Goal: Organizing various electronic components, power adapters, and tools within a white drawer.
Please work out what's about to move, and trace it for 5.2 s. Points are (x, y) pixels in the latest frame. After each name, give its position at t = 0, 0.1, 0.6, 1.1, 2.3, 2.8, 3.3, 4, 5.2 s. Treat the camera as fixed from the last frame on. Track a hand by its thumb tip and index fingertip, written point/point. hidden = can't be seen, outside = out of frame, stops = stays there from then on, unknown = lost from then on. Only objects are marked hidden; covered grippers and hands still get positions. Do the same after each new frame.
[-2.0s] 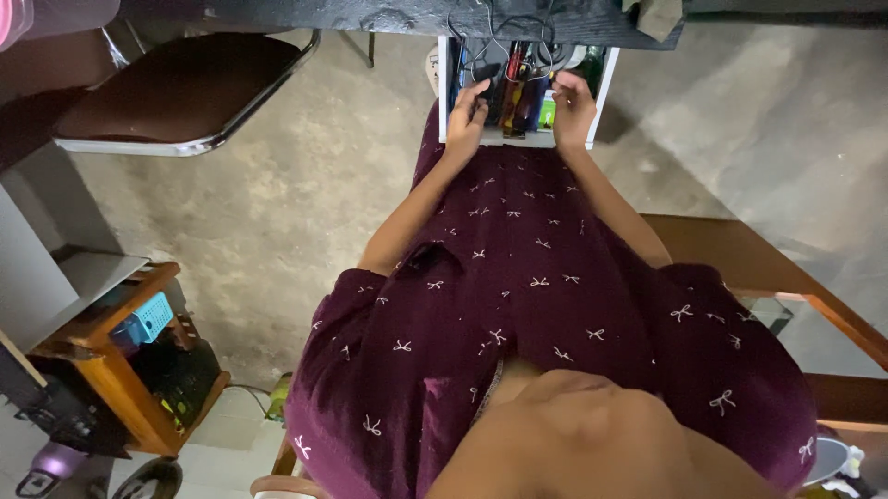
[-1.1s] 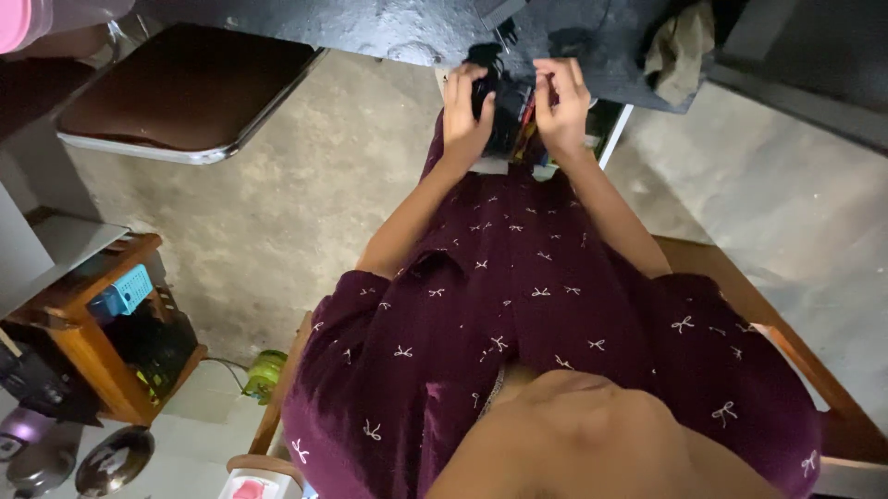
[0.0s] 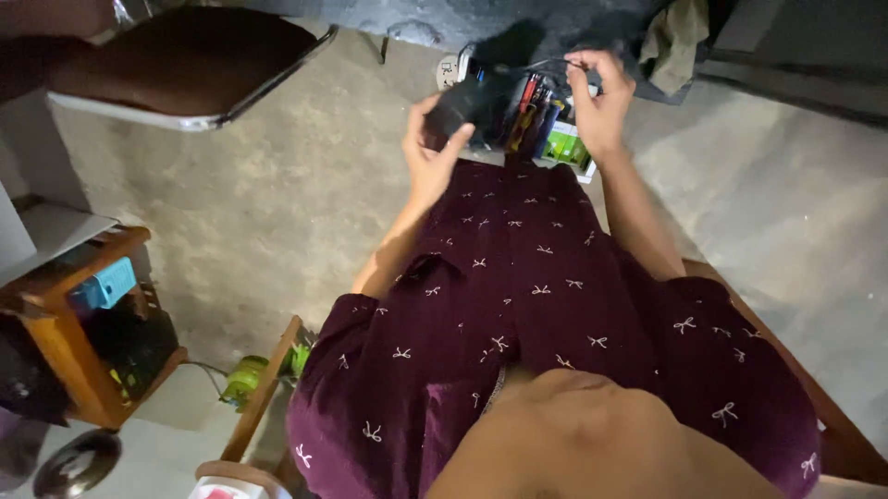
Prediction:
black power adapter with cable: (452, 116) (426, 107) (277, 188) hidden (422, 208) (390, 221) (326, 257) (348, 278) (408, 245)
left hand: (469, 129)/(444, 98) (430, 129)/(404, 95) (297, 195)/(259, 158) (377, 213)/(367, 191) (425, 157)/(419, 139) (325, 210)/(338, 200) (244, 271)/(272, 262) (294, 244)/(316, 243) (370, 208)/(382, 210)
right hand: (573, 67)/(572, 58) (540, 89)/(539, 90) (555, 123)/(538, 119) (248, 417)/(224, 423) unknown

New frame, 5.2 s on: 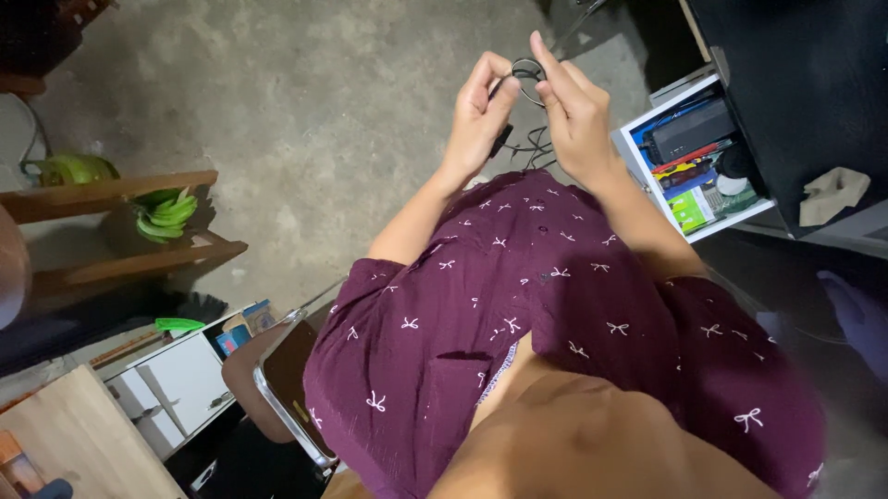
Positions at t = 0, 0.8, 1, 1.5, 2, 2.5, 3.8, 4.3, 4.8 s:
black power adapter with cable: (501, 136) (469, 121) (446, 103) (464, 100) (516, 124) (522, 127) (489, 183) (578, 218) (624, 184)
left hand: (510, 74)/(511, 88) (419, 32)/(431, 46) (395, 25)/(400, 49) (468, 52)/(451, 80) (526, 90)/(507, 111) (539, 102)/(514, 113) (545, 112)/(562, 131) (579, 199)/(608, 194) (638, 196)/(643, 177)
right hand: (541, 82)/(537, 35) (561, 113)/(550, 117) (581, 123)/(569, 123) (590, 120)/(594, 105) (523, 116)/(524, 95) (501, 144)/(505, 113) (492, 184)/(487, 189) (638, 198)/(613, 205) (668, 168)/(660, 163)

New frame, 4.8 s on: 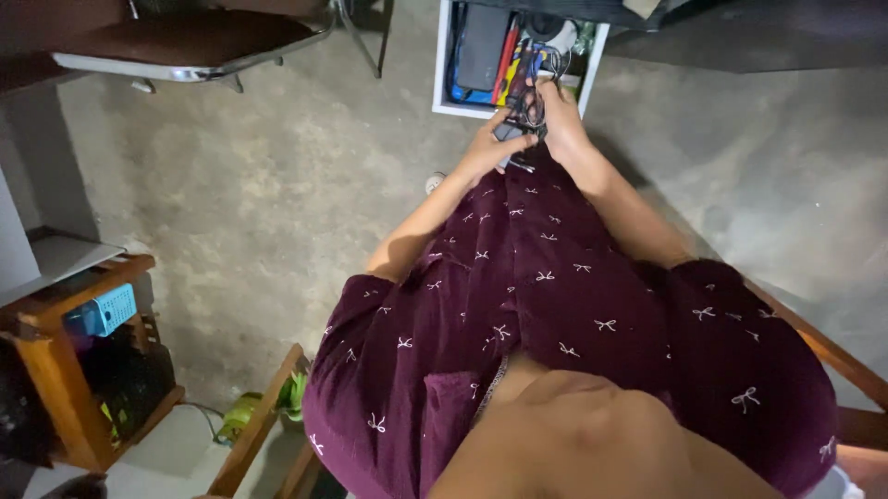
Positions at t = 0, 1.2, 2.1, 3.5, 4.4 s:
black power adapter with cable: (518, 134) (526, 55) (535, 48) (533, 50) (524, 47)
left hand: (533, 140)/(527, 113) (538, 56)/(510, 43) (522, 53)/(506, 48) (523, 83)/(516, 39) (456, 132)/(461, 124)
right hand: (541, 82)/(530, 85) (537, 75)/(563, 41) (531, 77)/(554, 27) (538, 76)/(546, 36) (525, 141)/(522, 128)

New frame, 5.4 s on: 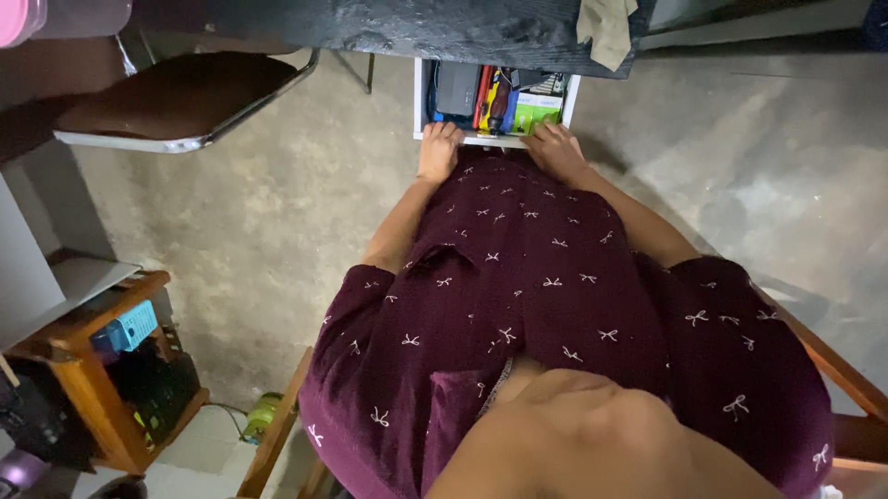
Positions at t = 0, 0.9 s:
right hand: (527, 150)/(522, 138) (521, 91)/(550, 79)

